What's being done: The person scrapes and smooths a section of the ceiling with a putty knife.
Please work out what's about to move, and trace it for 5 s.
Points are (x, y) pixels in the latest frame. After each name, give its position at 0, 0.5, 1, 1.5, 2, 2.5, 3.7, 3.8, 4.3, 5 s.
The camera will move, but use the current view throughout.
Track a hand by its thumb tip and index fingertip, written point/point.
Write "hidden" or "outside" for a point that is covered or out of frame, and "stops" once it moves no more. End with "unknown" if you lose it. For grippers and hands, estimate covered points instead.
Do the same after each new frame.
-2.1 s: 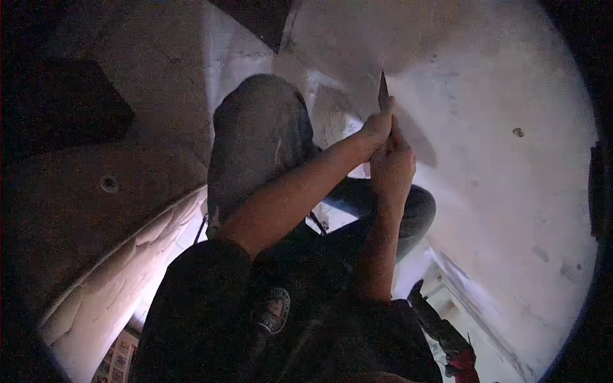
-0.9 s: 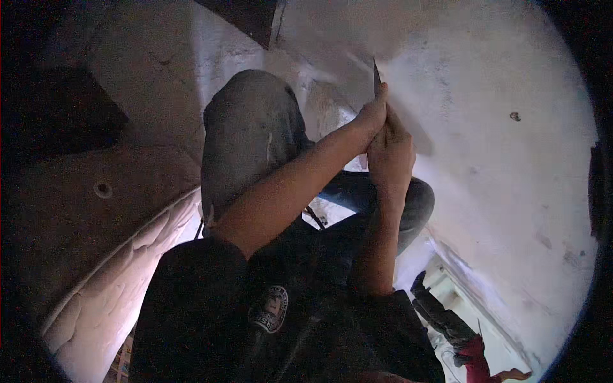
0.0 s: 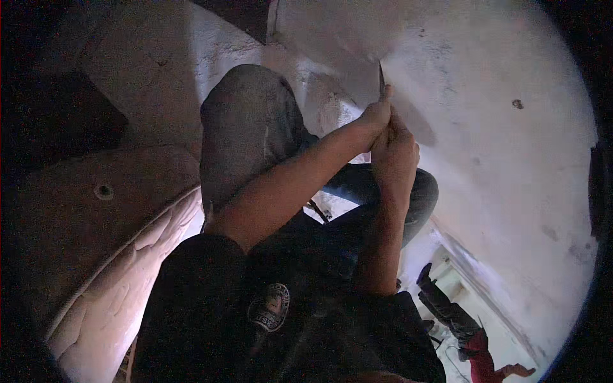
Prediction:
putty knife with yellow handle: (385, 101) (376, 95) (370, 90) (364, 94) (349, 103) (341, 104) (366, 108) (368, 108) (369, 91) (368, 90)
left hand: (386, 84)/(400, 114) (374, 75)/(390, 101) (366, 69)/(388, 95) (384, 87)/(368, 97) (372, 85)/(365, 65) (364, 32)/(372, 40) (349, 125)/(380, 108) (351, 125)/(381, 110) (362, 101)/(368, 97) (363, 101)/(373, 99)
right hand: (384, 125)/(391, 108) (372, 114)/(377, 98) (369, 111)/(373, 96) (361, 132)/(370, 110) (352, 134)/(351, 126) (341, 135)/(342, 130) (371, 139)/(371, 128) (375, 139)/(376, 127) (369, 120)/(378, 105) (374, 112)/(380, 100)

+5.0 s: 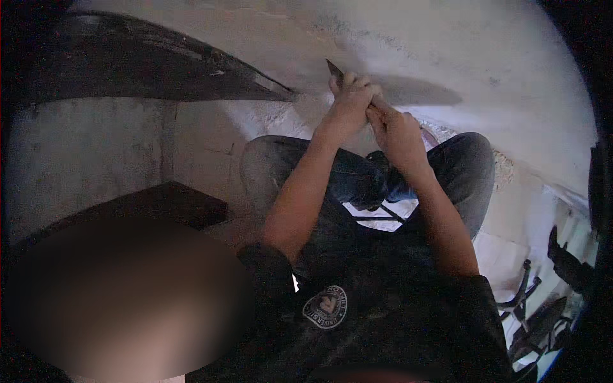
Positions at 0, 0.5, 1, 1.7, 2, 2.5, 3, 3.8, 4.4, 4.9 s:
putty knife with yellow handle: (360, 97) (361, 93) (365, 93) (357, 94) (364, 93) (360, 92) (363, 93) (362, 87) (358, 78) (365, 84)
left hand: (369, 107)/(375, 99) (372, 105)/(379, 93) (376, 108)/(385, 95) (374, 108)/(383, 93) (380, 112)/(393, 91) (377, 107)/(389, 94) (380, 109)/(392, 95) (382, 109)/(393, 94) (384, 97)/(394, 83) (387, 104)/(399, 90)
right hand: (370, 113)/(372, 98) (373, 108)/(378, 103) (382, 114)/(383, 102) (370, 112)/(372, 101) (381, 112)/(383, 105) (377, 113)/(382, 109) (376, 113)/(382, 110) (375, 108)/(381, 103) (374, 97)/(376, 92) (377, 105)/(383, 103)

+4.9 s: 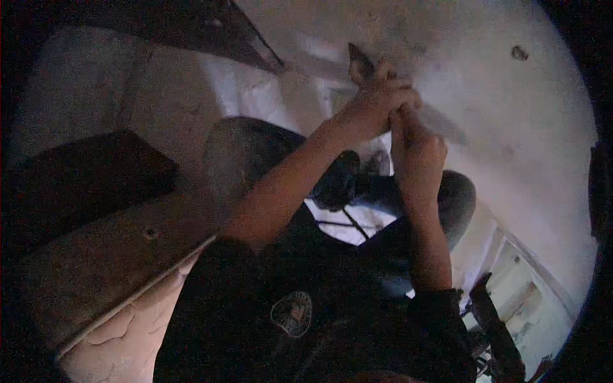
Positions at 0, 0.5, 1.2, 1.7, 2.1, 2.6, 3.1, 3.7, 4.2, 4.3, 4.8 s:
putty knife with yellow handle: (383, 91) (382, 94) (391, 96) (391, 91) (388, 92) (384, 91) (371, 80) (378, 85) (383, 87) (378, 83) (387, 92)
left hand: (394, 118)/(413, 111) (397, 110)/(412, 103) (409, 115)/(423, 110) (409, 105)/(420, 102) (410, 109)/(414, 107) (396, 113)/(411, 106) (381, 103)/(398, 91) (392, 112)/(407, 99) (403, 111)/(409, 100) (401, 112)/(409, 101) (405, 117)/(409, 108)
right hand: (393, 122)/(397, 120) (392, 111)/(395, 106) (409, 121)/(413, 113) (407, 115)/(413, 101) (399, 121)/(409, 103) (396, 120)/(402, 110) (385, 109)/(388, 99) (389, 115)/(396, 98) (392, 112)/(399, 104) (393, 114)/(399, 107) (396, 117)/(402, 111)

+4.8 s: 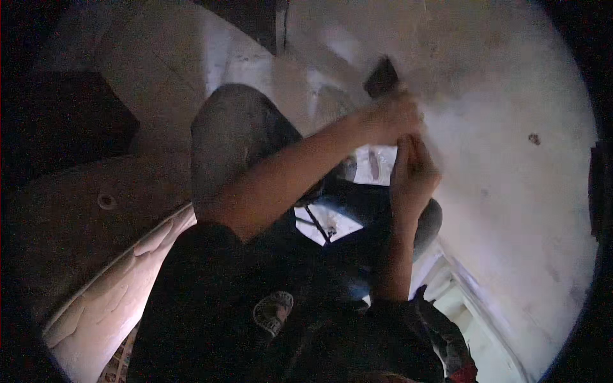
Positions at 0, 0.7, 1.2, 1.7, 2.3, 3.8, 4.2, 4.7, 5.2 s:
putty knife with yellow handle: (397, 111) (398, 112) (398, 111) (399, 116) (392, 121) (338, 141) (341, 112) (371, 126) (381, 121)
left hand: (401, 137)/(408, 130) (400, 142)/(412, 137) (396, 135)/(406, 129) (407, 134)/(411, 129) (390, 141)/(397, 137) (353, 135)/(360, 117) (324, 107)/(335, 62) (385, 104)/(384, 112) (400, 106)/(397, 122)
right hand: (405, 138)/(409, 133) (404, 146)/(410, 136) (403, 141)/(411, 133) (407, 135)/(412, 130) (396, 148)/(403, 141) (343, 149)/(348, 151) (354, 138)/(355, 132) (374, 152)/(382, 139) (381, 151)/(387, 137)

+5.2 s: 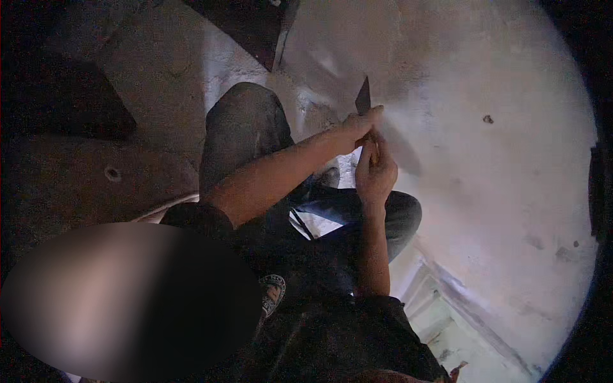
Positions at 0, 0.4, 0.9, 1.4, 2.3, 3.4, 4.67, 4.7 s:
left hand: (383, 108)/(380, 124) (386, 105)/(388, 121) (389, 104)/(389, 122) (385, 104)/(386, 127) (380, 110)/(384, 130) (377, 111)/(383, 130) (379, 118)/(367, 105) (378, 118)/(370, 110)
right hand: (368, 143)/(373, 131) (373, 136)/(379, 123) (370, 136)/(378, 120) (367, 137)/(374, 122) (360, 134)/(363, 121) (361, 138)/(366, 128) (359, 139)/(365, 137) (355, 138)/(362, 134)

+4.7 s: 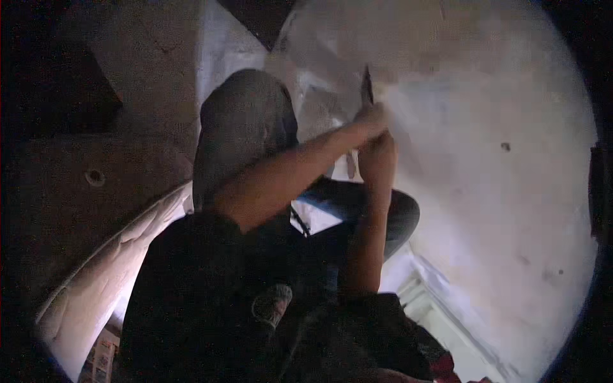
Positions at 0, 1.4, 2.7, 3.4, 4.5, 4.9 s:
putty knife with yellow handle: (370, 110) (372, 110) (377, 107) (380, 112) (377, 106) (383, 114)
left hand: (389, 113)/(380, 103) (376, 112)/(380, 107) (389, 115)/(371, 91) (394, 102)/(367, 98) (391, 107)/(381, 105) (395, 115)/(373, 99)
right hand: (369, 135)/(374, 131) (359, 129)/(366, 123) (373, 133)/(374, 127) (377, 134)/(380, 122) (373, 128)/(374, 117) (379, 141)/(379, 130)

